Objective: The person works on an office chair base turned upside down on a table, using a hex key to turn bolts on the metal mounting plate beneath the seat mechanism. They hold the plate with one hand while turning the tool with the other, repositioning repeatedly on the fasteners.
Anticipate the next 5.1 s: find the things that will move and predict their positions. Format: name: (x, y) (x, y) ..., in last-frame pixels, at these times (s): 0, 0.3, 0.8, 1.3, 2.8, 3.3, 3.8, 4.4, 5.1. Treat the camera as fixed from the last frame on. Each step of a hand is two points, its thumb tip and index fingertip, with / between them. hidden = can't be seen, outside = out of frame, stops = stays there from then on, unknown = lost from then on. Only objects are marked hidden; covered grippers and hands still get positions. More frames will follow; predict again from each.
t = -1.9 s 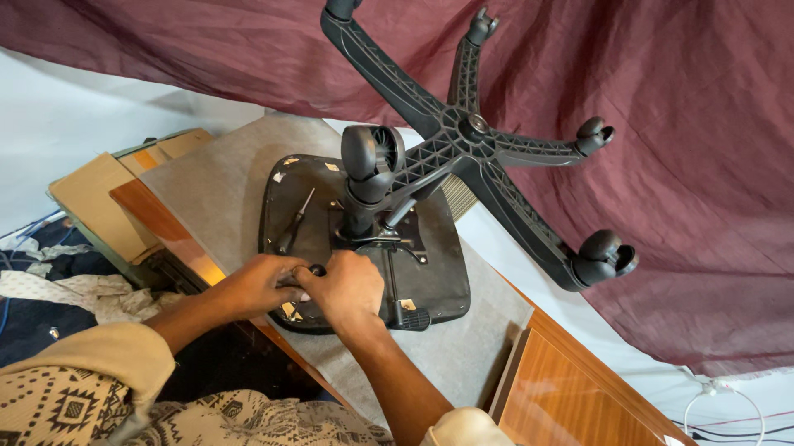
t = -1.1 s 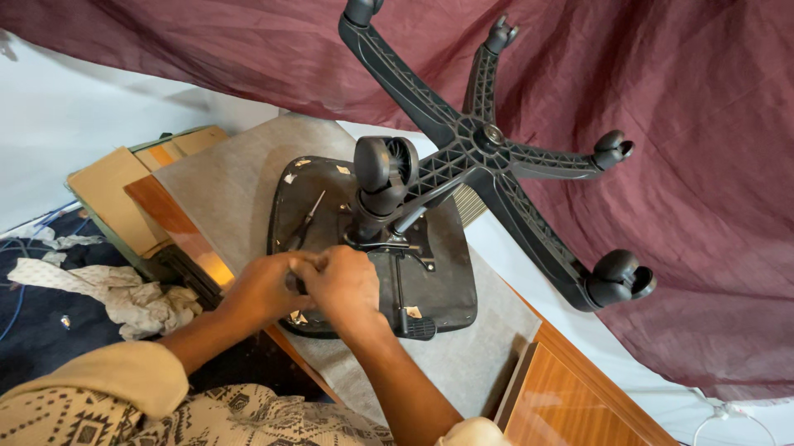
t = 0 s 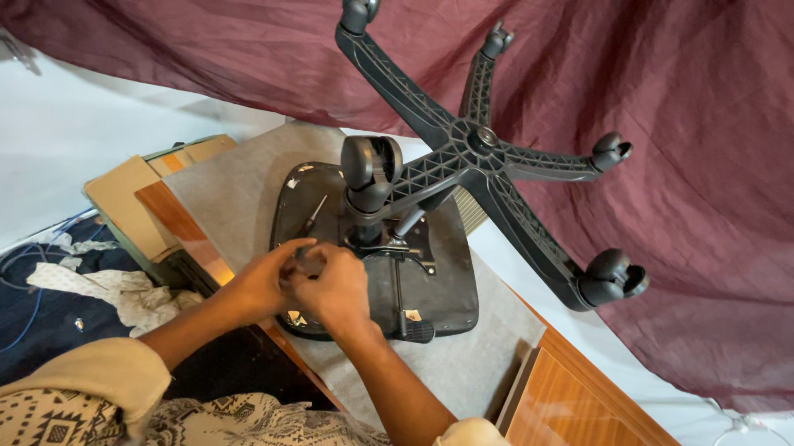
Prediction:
black-handled hex key tool: (305, 265) (307, 280) (309, 274) (311, 274) (316, 282) (316, 291) (317, 292) (317, 296) (304, 288)
left hand: (313, 303)/(317, 243) (324, 311)/(331, 242) (327, 301)/(327, 256) (320, 298)/(321, 261) (340, 306)/(341, 256) (319, 314)/(325, 245) (332, 312)/(341, 248) (330, 322)/(340, 261) (323, 313)/(339, 276)
right hand: (293, 274)/(307, 261) (307, 277)/(314, 264) (306, 277)/(311, 265) (313, 279)/(319, 274) (321, 288)/(327, 285) (302, 293)/(316, 280) (322, 297)/(324, 282) (314, 300)/(315, 287) (305, 293)/(320, 291)

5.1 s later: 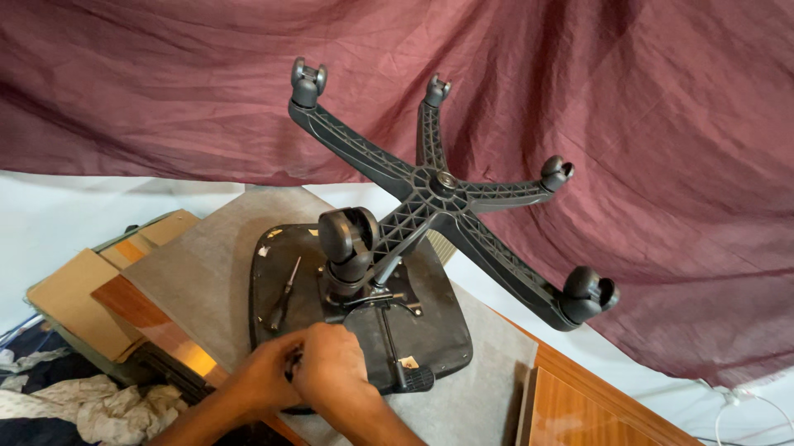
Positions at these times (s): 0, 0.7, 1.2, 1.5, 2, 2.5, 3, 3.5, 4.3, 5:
black-handled hex key tool: (294, 361) (298, 361) (299, 360) (294, 366) (295, 362) (305, 354) (306, 352) (311, 366) (306, 357) (289, 367)
left hand: (318, 383)/(328, 340) (325, 387)/(327, 329) (325, 373)/(318, 332) (320, 386)/(323, 331) (318, 382)/(318, 337) (316, 382)/(308, 343) (313, 372)/(318, 328) (329, 390)/(328, 320) (313, 379)/(313, 339) (306, 394)/(302, 316)
right hand: (295, 366)/(310, 359) (294, 376)/(306, 359) (299, 348)/(318, 352) (301, 366)/(295, 353) (292, 364)/(313, 362) (293, 367)/(309, 361) (296, 363)/(298, 350) (306, 367)/(307, 357) (297, 364)/(300, 354) (296, 378)/(294, 364)

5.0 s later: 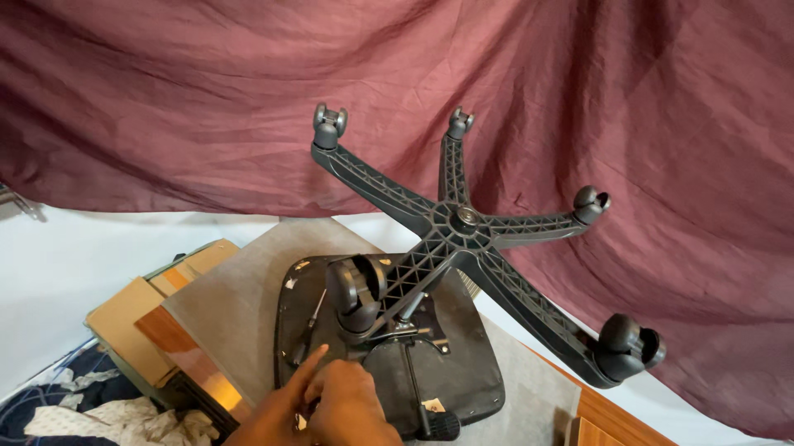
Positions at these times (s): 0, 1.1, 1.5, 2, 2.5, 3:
black-handled hex key tool: (308, 406) (329, 399) (327, 402) (315, 399) (321, 398) (327, 392)
left hand: (324, 437)/(323, 352) (332, 417)/(334, 391) (336, 432)/(346, 384) (335, 437)/(346, 374) (343, 429)/(340, 379) (337, 407)/(336, 374)
right hand: (313, 420)/(312, 404) (317, 412)/(329, 404) (328, 410)/(333, 393) (313, 422)/(327, 403) (314, 403)/(328, 395) (322, 403)/(332, 392)

